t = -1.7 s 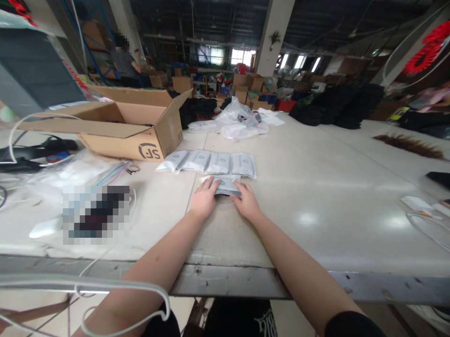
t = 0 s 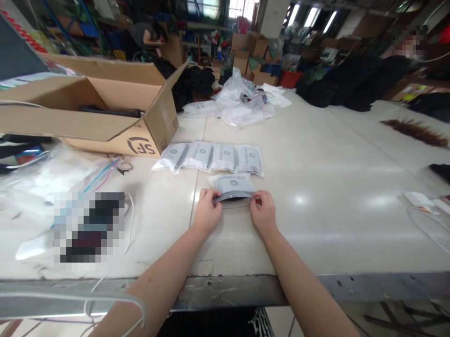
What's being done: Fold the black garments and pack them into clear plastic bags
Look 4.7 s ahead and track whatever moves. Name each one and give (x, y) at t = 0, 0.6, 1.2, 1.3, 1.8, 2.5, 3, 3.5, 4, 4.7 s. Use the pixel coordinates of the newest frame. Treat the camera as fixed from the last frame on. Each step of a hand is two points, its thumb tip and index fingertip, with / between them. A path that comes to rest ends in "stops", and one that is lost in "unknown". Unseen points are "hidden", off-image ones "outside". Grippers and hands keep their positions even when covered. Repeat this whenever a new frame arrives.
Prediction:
frosted plastic bag with black garment: (233, 186) (225, 187) (223, 184) (223, 184) (224, 184) (218, 187) (218, 187) (214, 185) stops
left hand: (215, 204)/(220, 196) (204, 196)/(209, 193) (219, 198)/(219, 180) (220, 199)/(219, 178) (210, 191)/(209, 175) (227, 206)/(226, 185) (231, 205)/(229, 189) (228, 197)/(226, 189) (228, 197)/(225, 192) (225, 196)/(223, 194)
right hand: (254, 199)/(252, 197) (236, 203)/(237, 189) (238, 192)/(235, 188) (237, 192)/(234, 189) (234, 193)/(235, 182) (229, 194)/(227, 183) (235, 198)/(229, 183) (233, 196)/(229, 192) stops

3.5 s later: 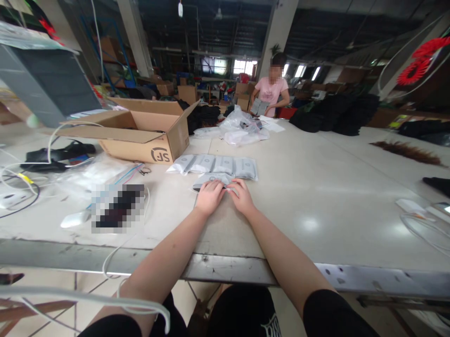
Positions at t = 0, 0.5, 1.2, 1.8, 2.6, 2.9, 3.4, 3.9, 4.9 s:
left hand: (225, 190)/(225, 185) (226, 191)/(224, 188) (223, 190)/(222, 190) (223, 190)/(222, 191) (224, 192)/(223, 192) (220, 188)/(220, 188) (211, 184)/(213, 184) (212, 187)/(210, 182) (212, 187)/(214, 187)
right hand: (229, 190)/(227, 187) (230, 188)/(227, 189) (228, 188)/(227, 188) (228, 189)/(226, 188) (226, 191)/(223, 193) (232, 186)/(229, 188) (237, 184)/(234, 186) (240, 181)/(239, 184) (234, 184)/(233, 185)

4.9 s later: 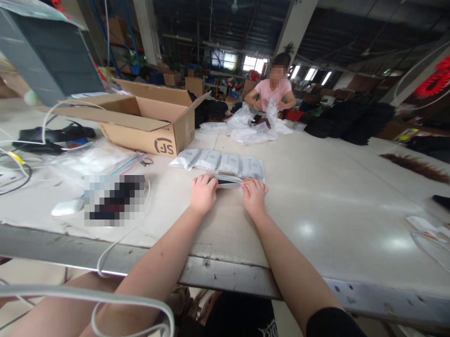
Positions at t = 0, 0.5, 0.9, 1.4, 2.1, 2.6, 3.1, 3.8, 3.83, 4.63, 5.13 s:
frosted plastic bag with black garment: (227, 179) (224, 181) (223, 185) (224, 184) (227, 181) (226, 182) (223, 179) (223, 178) (223, 178) (214, 181) (217, 181)
left hand: (218, 186)/(219, 186) (216, 186)/(219, 187) (214, 183)/(219, 183) (215, 183)/(218, 182) (218, 187)/(218, 184) (215, 186)/(216, 186) (211, 180)/(213, 177) (207, 183)/(212, 182) (207, 183)/(211, 182) (228, 193)/(226, 193) (208, 181)/(209, 182)
right hand: (242, 185)/(240, 186) (238, 187)/(236, 186) (241, 187)/(239, 186) (242, 186)/(240, 186) (248, 183)/(246, 183) (245, 184)/(245, 182) (246, 184)/(245, 185) (248, 184)/(247, 185) (248, 184)/(246, 186) (230, 193)/(227, 196) (239, 187)/(237, 188)

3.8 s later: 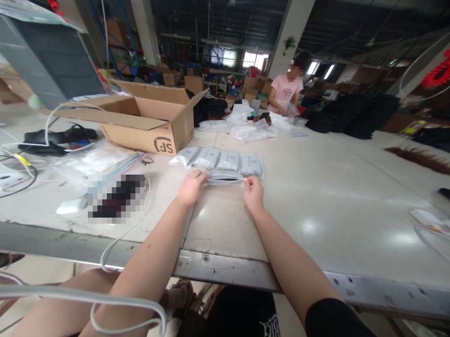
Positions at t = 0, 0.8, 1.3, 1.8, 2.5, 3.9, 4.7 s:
frosted plastic bag with black garment: (221, 175) (212, 178) (215, 177) (230, 180) (236, 169) hidden (278, 172)
left hand: (205, 180)/(210, 179) (226, 189)/(225, 189) (207, 178)/(208, 179) (214, 182)/(215, 183) (209, 177)/(210, 190) (188, 182)/(184, 179) (185, 174)/(183, 172)
right hand: (246, 180)/(245, 182) (228, 189)/(226, 193) (237, 183)/(235, 185) unknown

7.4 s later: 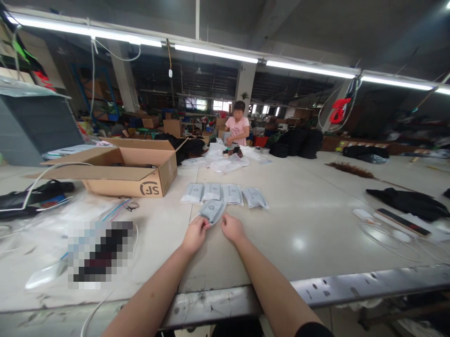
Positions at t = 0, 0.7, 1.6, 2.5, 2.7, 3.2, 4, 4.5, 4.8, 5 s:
left hand: (209, 224)/(208, 227) (207, 225)/(208, 228) (209, 221)/(208, 223) (215, 226)/(217, 228) (215, 227)/(218, 229) (211, 224)/(214, 227) (188, 206)/(186, 210) (202, 216)/(201, 213) (195, 214)/(195, 214) (200, 215)/(202, 218)
right hand: (225, 221)/(224, 219) (225, 222)/(223, 219) (214, 220)/(217, 219) (218, 226)/(216, 227) (218, 228)/(216, 224) (220, 224)/(219, 224) (231, 215)/(231, 218) (233, 208)/(231, 212) (232, 212)/(235, 217) (230, 216)/(231, 218)

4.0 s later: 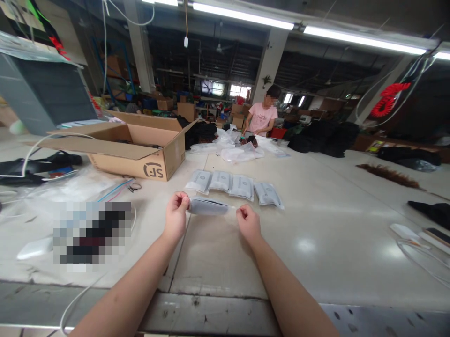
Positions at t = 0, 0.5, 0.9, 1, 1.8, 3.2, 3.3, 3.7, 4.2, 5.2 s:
frosted plastic bag with black garment: (210, 207) (221, 208) (221, 210) (220, 212) (219, 207) (215, 211) (214, 211) (210, 212) (211, 217) (208, 200)
left hand: (189, 196)/(186, 199) (204, 209)/(204, 205) (198, 205)/(197, 204) (203, 207)/(205, 210) (201, 203)/(207, 196) (204, 202)/(205, 201) (201, 200)/(202, 202) (195, 197)/(196, 198) (197, 199)/(197, 203) (198, 201)/(202, 200)
right hand: (238, 211)/(238, 214) (241, 204)/(238, 208) (240, 208)/(242, 214) (238, 212)/(239, 214) (241, 208)/(240, 203) (237, 208)/(235, 201) (237, 207)/(234, 202) (236, 210)/(227, 206) (227, 219)/(221, 214) (221, 216)/(219, 217)

